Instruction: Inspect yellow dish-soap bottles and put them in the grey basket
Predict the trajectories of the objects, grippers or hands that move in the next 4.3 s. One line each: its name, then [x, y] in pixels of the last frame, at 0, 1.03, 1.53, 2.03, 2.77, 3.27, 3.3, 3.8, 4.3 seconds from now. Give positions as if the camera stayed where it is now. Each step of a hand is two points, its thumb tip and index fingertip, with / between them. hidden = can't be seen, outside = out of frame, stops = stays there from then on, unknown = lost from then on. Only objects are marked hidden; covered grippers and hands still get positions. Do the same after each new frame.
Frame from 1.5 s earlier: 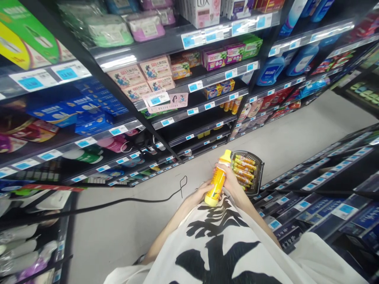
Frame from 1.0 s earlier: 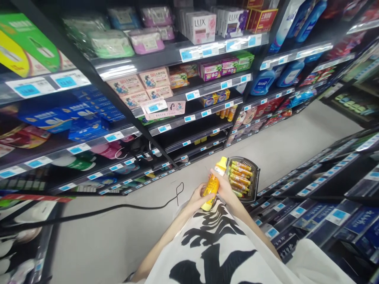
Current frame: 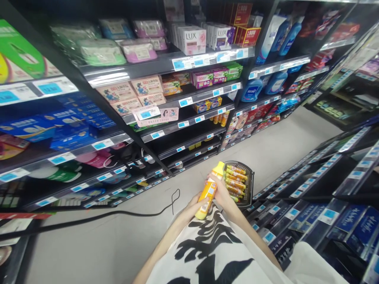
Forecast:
yellow dish-soap bottle with orange label: [210, 192] [210, 190] [211, 190] [211, 191] [208, 191] [210, 189] [211, 190] [229, 182] [237, 164]
left hand: [210, 200]/[209, 195] [206, 192]/[205, 194] [206, 192]/[211, 192] [206, 193]/[210, 193] [203, 187]/[211, 192] [206, 185]/[215, 190] [207, 185]/[216, 190] [225, 171]/[223, 161] [240, 169]/[242, 159]
right hand: [209, 175]/[213, 174] [221, 164]/[212, 171] [217, 161]/[211, 170] [216, 162]/[209, 170] [204, 168]/[200, 168] unknown

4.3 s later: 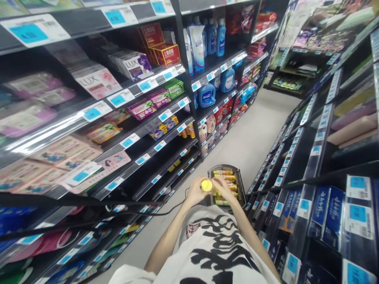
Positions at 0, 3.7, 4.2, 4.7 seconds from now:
yellow dish-soap bottle with orange label: [207, 188] [226, 196] [226, 192] [233, 173]
left hand: [211, 192]/[210, 180] [200, 212]/[199, 199] unknown
right hand: [212, 182]/[212, 181] [223, 196]/[226, 197] [226, 189]/[224, 191] [231, 164]/[234, 166]

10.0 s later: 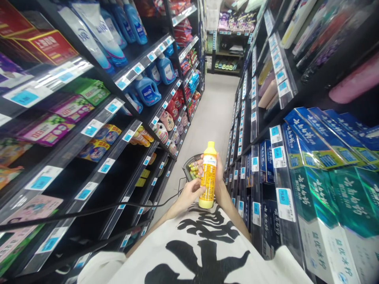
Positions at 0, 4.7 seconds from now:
yellow dish-soap bottle with orange label: [208, 177] [203, 169]
left hand: [206, 188]/[207, 186] [181, 192]/[186, 196]

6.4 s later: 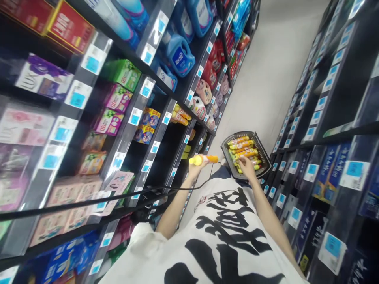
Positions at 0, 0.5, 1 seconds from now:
yellow dish-soap bottle with orange label: [203, 160] [173, 140] [169, 137]
left hand: [208, 161]/[202, 155] [176, 140]/[169, 138] [169, 137]/[164, 136]
right hand: [239, 161]/[238, 160] [248, 187]/[246, 187] [232, 179]/[232, 178]

